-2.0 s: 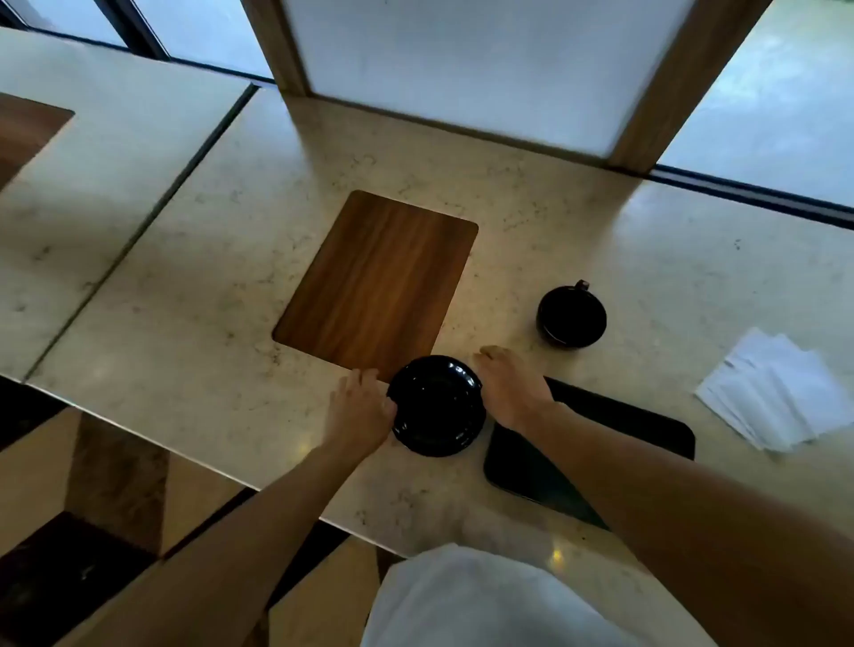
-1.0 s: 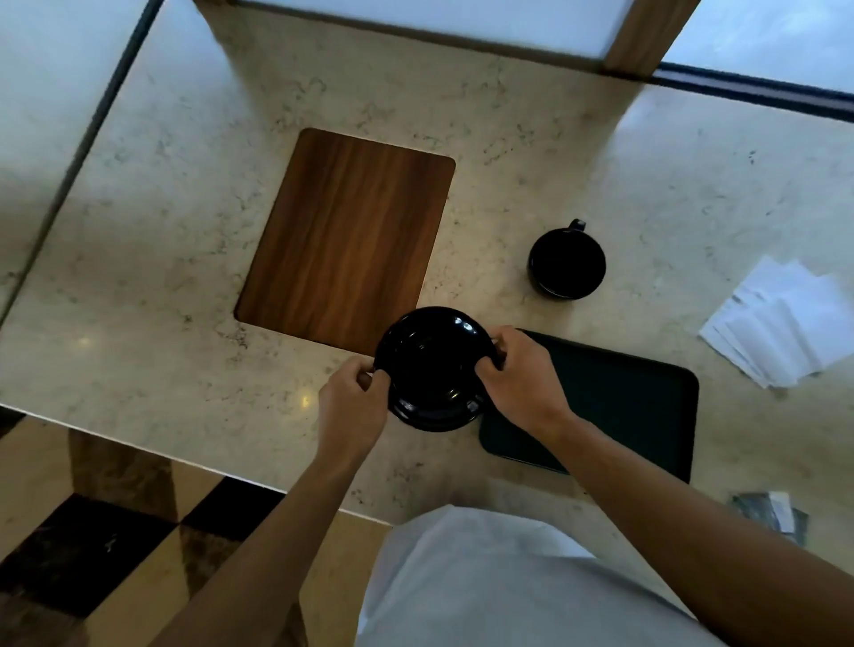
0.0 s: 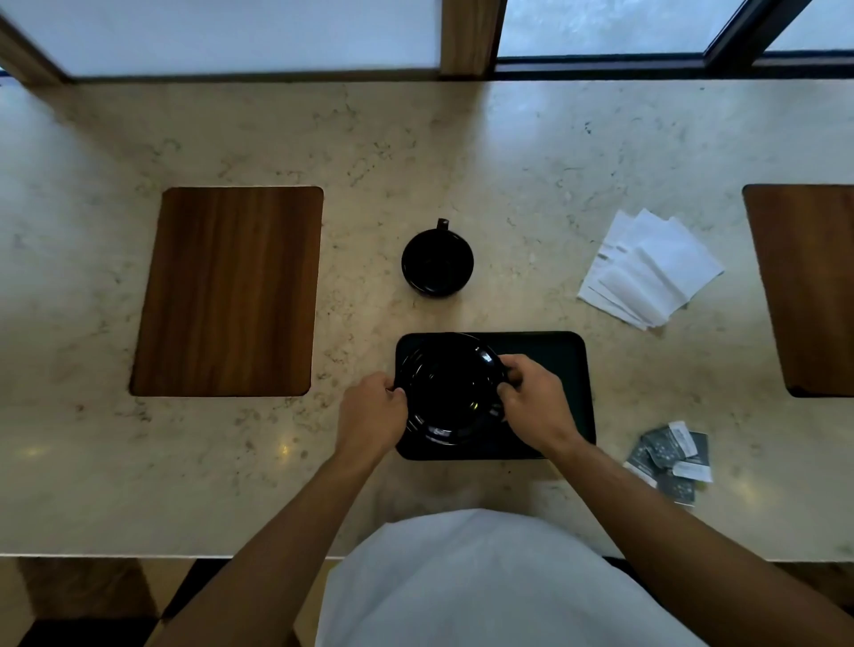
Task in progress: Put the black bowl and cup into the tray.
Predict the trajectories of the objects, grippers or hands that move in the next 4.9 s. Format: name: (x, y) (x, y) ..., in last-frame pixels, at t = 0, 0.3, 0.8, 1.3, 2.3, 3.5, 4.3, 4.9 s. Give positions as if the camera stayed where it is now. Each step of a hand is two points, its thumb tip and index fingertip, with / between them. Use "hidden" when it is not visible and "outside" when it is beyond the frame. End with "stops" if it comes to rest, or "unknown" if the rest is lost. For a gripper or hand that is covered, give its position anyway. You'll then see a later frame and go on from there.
black cup with handle: (438, 261) (438, 261) (438, 261) (438, 261) (438, 261) (436, 269) (429, 347) (442, 386)
left hand: (395, 387)/(398, 399) (392, 391)/(395, 398) (389, 393)/(392, 397) (387, 393)/(393, 396) (386, 364)/(386, 375) (421, 276)/(418, 266) (410, 346)/(418, 329) (419, 379)/(417, 361)
right hand: (507, 383)/(494, 363) (503, 388)/(490, 370) (498, 391)/(486, 372) (497, 388)/(485, 368) (505, 350)/(504, 334) (438, 222)/(430, 226) (467, 335)/(471, 343) (478, 382)/(479, 384)

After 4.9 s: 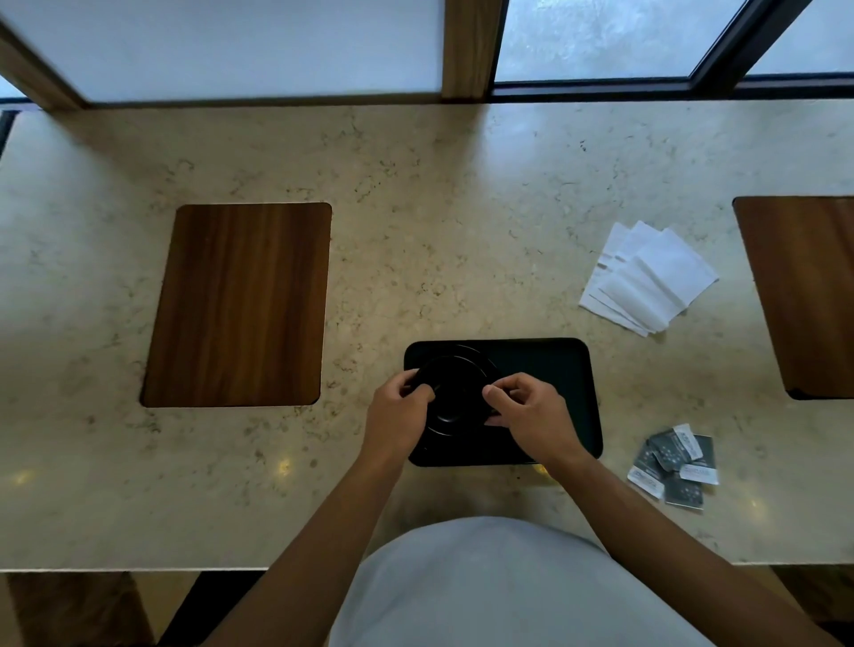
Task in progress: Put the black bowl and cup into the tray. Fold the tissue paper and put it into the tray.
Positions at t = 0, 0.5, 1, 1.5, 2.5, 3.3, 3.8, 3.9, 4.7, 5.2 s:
left hand: (429, 384)/(426, 368) (426, 378)/(428, 363) (424, 371)/(430, 361) (431, 379)/(434, 363) (428, 382)/(424, 367) (418, 409)/(412, 389) (486, 391)/(479, 358) (515, 386)/(507, 354) (642, 284)/(637, 283) (640, 262)/(646, 258)
right hand: (487, 387)/(487, 389) (484, 384)/(481, 387) (486, 382)/(482, 383) (487, 387)/(484, 389) (487, 389)/(478, 380) (519, 407)/(511, 388) (575, 411)/(565, 393) (604, 403)/(591, 386) (699, 310)/(700, 311) (680, 310)/(686, 306)

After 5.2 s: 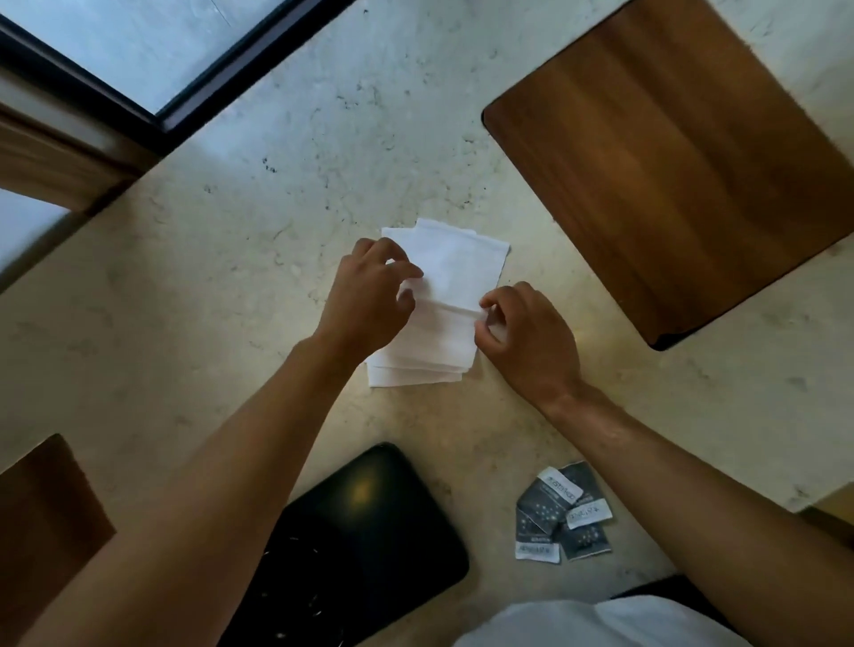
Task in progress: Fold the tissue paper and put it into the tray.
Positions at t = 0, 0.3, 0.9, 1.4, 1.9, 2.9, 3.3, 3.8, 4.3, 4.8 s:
white tissue paper: (446, 299) (444, 299) (426, 357) (387, 585) (381, 548) (363, 520) (362, 517) stops
white tissue paper: (415, 282) (415, 282) (415, 282) (415, 282) (415, 282) (415, 282) (415, 282) (415, 282) (415, 282) (427, 298)
left hand: (405, 294)/(413, 278) (404, 293)/(406, 289) (382, 384)/(376, 377) (313, 583)/(328, 593) (331, 541)/(337, 525) (329, 488)/(302, 477) (328, 485)/(308, 475) (330, 473)/(318, 463) (362, 341)/(365, 345) (380, 298)/(385, 297)
right hand: (482, 322)/(489, 308) (489, 317)/(491, 315) (444, 410)/(460, 332) (418, 543)/(411, 529) (408, 519)/(409, 515) (400, 484)/(421, 497) (400, 485)/(423, 501) (398, 461)/(419, 481) (472, 316)/(477, 313) (469, 297)/(475, 288)

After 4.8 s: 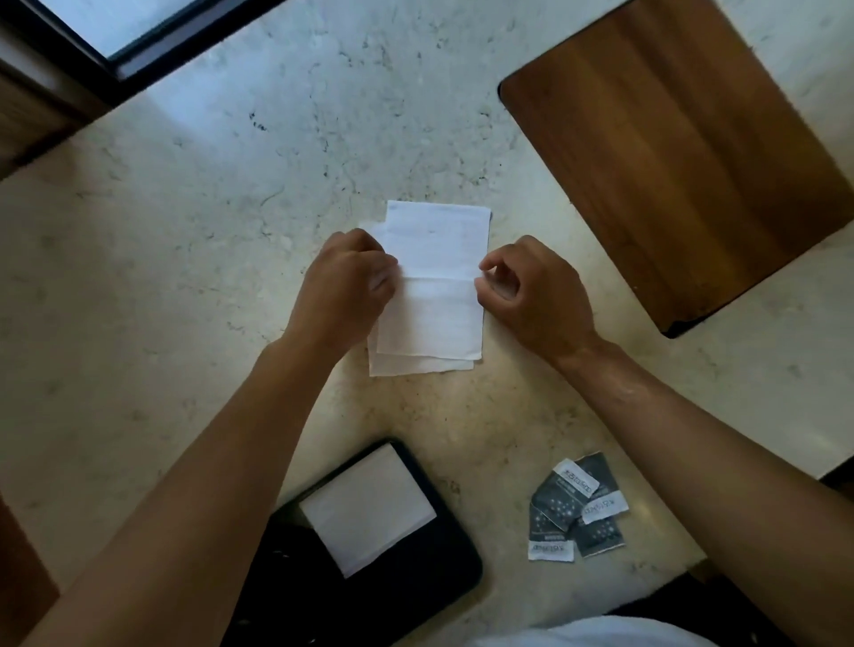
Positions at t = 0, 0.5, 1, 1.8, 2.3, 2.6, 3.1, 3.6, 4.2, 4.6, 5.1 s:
white tissue paper: (432, 280) (436, 280) (432, 295) (455, 491) (431, 631) (397, 587) (391, 521) (371, 501) (372, 500) (373, 502) (381, 508)
left hand: (385, 276)/(391, 276) (388, 275)/(391, 279) (382, 298)/(378, 296) (444, 529)/(431, 457) outside (355, 614)/(356, 619) (334, 533)/(334, 528) (310, 491)/(312, 493) (316, 484)/(311, 493) (319, 484)/(301, 497) (354, 412)/(346, 406)
right hand: (483, 278)/(489, 269) (482, 283)/(488, 284) (483, 298)/(489, 293) (474, 537)/(465, 518) outside/(423, 613) (416, 579)/(418, 575) (415, 519)/(421, 517) (398, 491)/(405, 501) (398, 485)/(412, 487) (405, 487)/(426, 497) (467, 386)/(473, 378)

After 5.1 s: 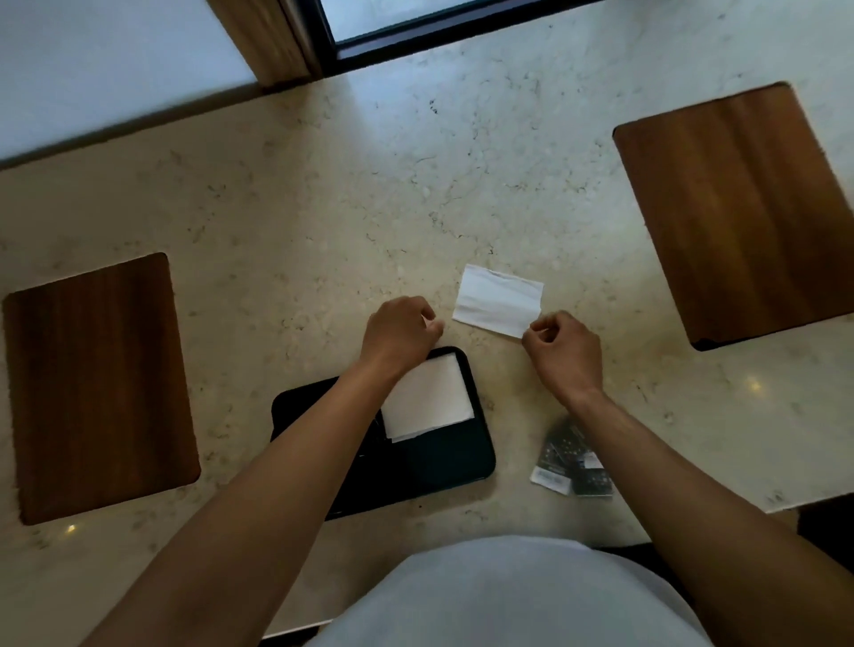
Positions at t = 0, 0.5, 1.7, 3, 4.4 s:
white tissue paper: (498, 302) (501, 302) (510, 308) (422, 412) (422, 403)
left hand: (440, 319)/(431, 317) (462, 306)/(447, 318) (474, 332)/(480, 314) (395, 393)/(400, 385) (405, 364)/(403, 353)
right hand: (528, 329)/(532, 327) (539, 331)/(545, 317) (527, 344)/(531, 340) (461, 417)/(456, 427) (456, 393)/(454, 385)

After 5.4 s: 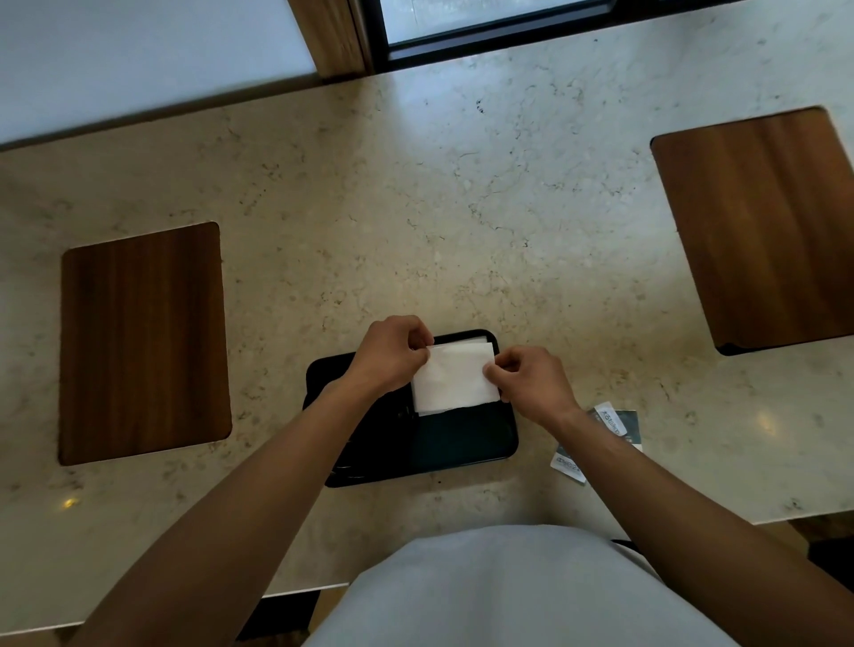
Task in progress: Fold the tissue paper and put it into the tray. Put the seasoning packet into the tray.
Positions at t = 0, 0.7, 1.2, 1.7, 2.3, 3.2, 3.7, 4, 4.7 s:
gray and white seasoning packet: (604, 420) (604, 420) (604, 420) (604, 420) (601, 432) (544, 503) (492, 511) (467, 509) (458, 499)
gray and white seasoning packet: (567, 464) (567, 464) (567, 464) (567, 464) (567, 464) (567, 464) (570, 452) (567, 452) (541, 459)
left hand: (421, 351)/(430, 345) (419, 349)/(413, 348) (420, 349)/(408, 347) (465, 374)/(459, 370) (553, 443)/(549, 448) (530, 494)/(542, 485) (489, 490)/(492, 482) (466, 489)/(471, 479) (456, 477)/(464, 473)
right hand: (488, 363)/(490, 367) (480, 359)/(495, 369) (489, 366)/(506, 372) (510, 366)/(523, 378) (590, 430)/(615, 413) (558, 445)/(550, 452) (564, 469)/(563, 421) (566, 462)/(568, 425) (542, 447)/(544, 452)

